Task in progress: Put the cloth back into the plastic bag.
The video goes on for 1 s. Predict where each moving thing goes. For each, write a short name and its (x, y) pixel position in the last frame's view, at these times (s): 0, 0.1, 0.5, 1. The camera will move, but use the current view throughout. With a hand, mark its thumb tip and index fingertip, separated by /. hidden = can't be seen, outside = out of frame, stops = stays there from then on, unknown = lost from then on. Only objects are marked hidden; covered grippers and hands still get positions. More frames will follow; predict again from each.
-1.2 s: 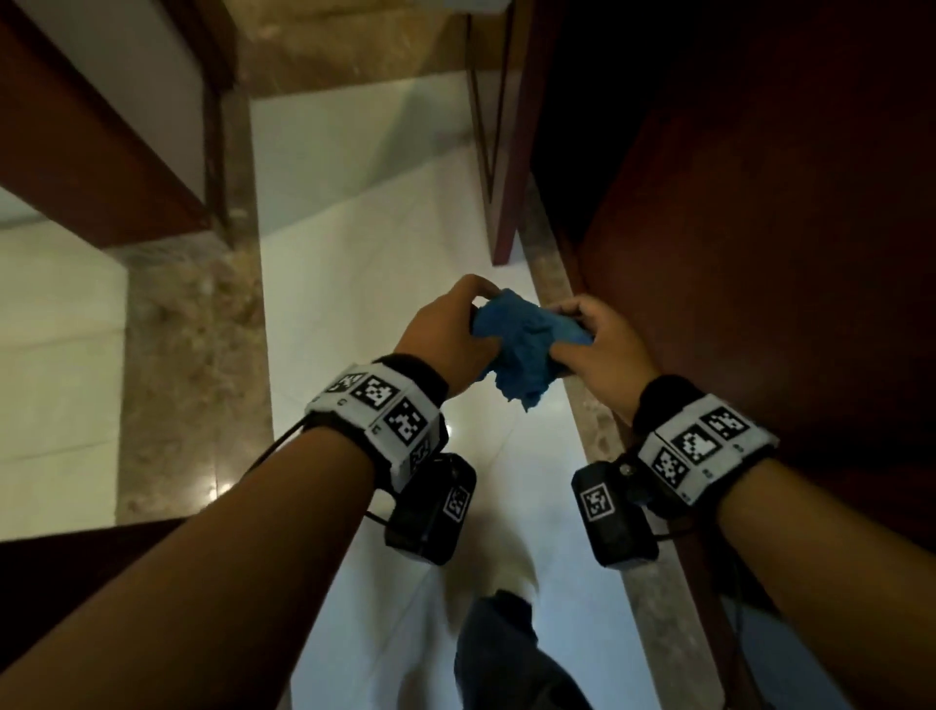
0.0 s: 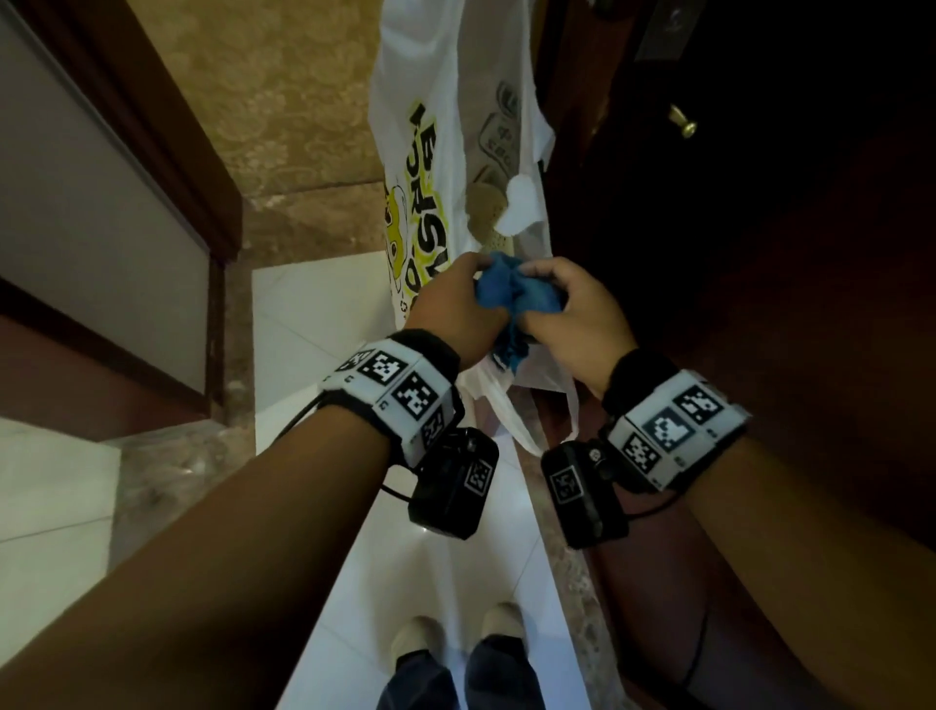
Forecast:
blue cloth: (510, 303) (502, 299) (458, 301) (458, 296)
left hand: (501, 311)/(493, 260) (489, 307)/(481, 259) (439, 314)/(439, 267) (439, 286)/(418, 228)
right hand: (517, 314)/(514, 271) (511, 314)/(505, 269) (491, 300)/(467, 271) (488, 281)/(468, 243)

